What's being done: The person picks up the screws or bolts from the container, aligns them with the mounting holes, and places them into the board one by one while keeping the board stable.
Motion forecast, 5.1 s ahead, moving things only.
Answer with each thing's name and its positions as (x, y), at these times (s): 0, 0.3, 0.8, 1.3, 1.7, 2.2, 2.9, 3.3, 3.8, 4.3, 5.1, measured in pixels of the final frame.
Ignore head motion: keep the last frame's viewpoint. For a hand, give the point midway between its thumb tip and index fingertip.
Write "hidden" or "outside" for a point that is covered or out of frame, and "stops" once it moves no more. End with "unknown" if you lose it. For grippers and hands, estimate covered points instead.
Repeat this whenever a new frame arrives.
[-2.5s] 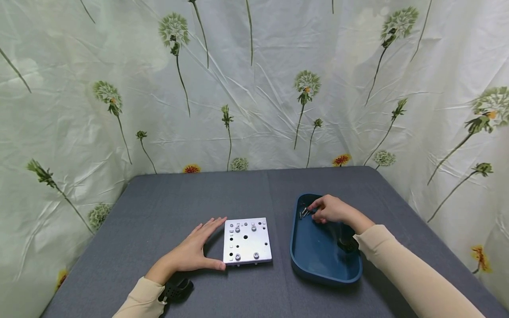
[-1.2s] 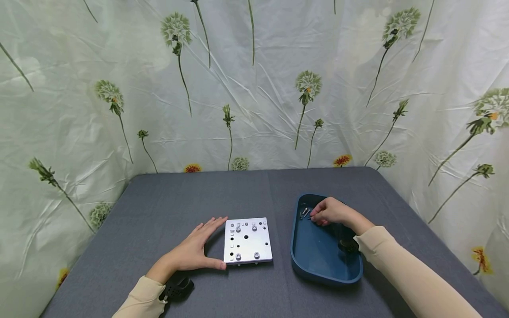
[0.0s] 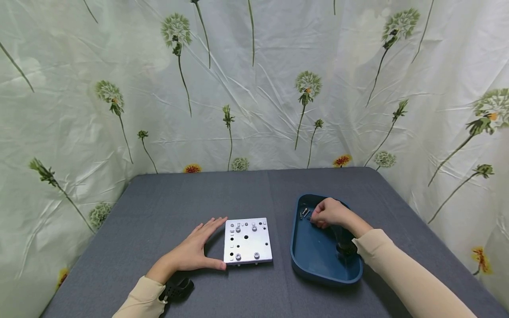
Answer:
small dark screw: (310, 219) (311, 215) (311, 209) (307, 206) (302, 204) (294, 203) (283, 207) (278, 208) (273, 209) (267, 214) (260, 221)
right hand: (312, 222) (312, 218) (312, 214) (308, 210) (304, 209) (294, 208) (284, 209) (280, 210) (274, 211) (266, 215) (259, 222)

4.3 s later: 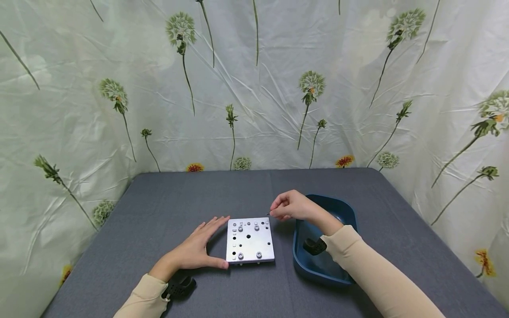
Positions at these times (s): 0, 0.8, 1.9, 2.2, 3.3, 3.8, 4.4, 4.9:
small dark screw: (270, 214) (263, 221) stops
right hand: (269, 215) (262, 222) (258, 224) (258, 223) (268, 217) (275, 214) (285, 212) (293, 209)

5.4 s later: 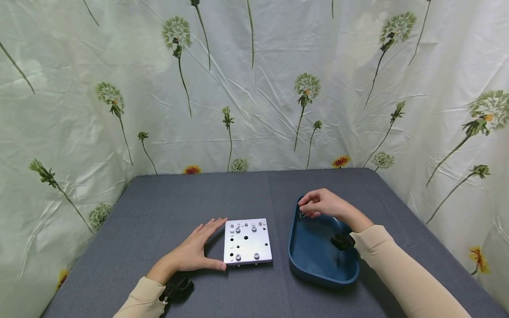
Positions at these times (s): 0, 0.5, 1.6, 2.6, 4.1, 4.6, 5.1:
right hand: (298, 209) (305, 211) (307, 217) (307, 219) (313, 226) stops

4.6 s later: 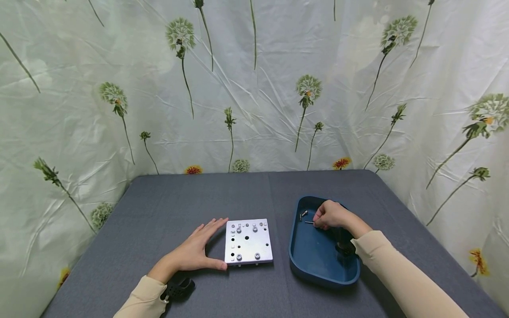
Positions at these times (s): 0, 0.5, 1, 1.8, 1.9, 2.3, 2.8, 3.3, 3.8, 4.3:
long silver screw: (309, 223) (309, 221) (309, 220) (310, 217) (310, 216) (311, 213) (310, 212) (309, 212) (306, 211) (303, 211)
right hand: (314, 226) (314, 226) (314, 226) (313, 222) (313, 222) (314, 219) (314, 217) (312, 216) (310, 215) (306, 214)

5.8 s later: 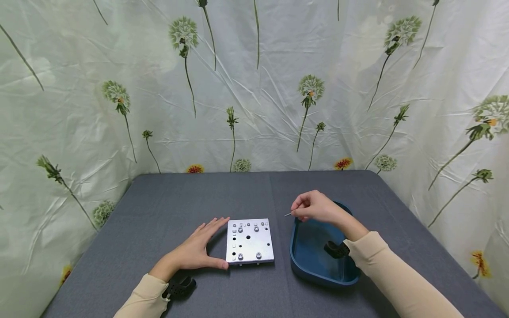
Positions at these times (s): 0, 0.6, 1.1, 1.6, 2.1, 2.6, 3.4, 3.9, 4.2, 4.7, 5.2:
long silver screw: (289, 214) (281, 216) (277, 219) (273, 223) (269, 225) (267, 226) stops
right hand: (290, 215) (283, 217) (278, 219) (275, 222) (270, 225) (266, 226) (260, 228) stops

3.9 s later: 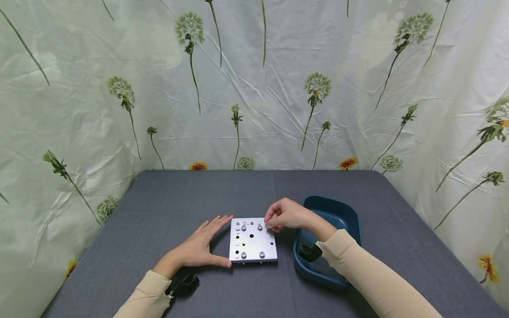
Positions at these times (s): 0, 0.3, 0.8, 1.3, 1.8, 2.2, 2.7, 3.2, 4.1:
right hand: (264, 227) (265, 228) (265, 228) (266, 228) (266, 226) (270, 222) (275, 220) (284, 215) (298, 212)

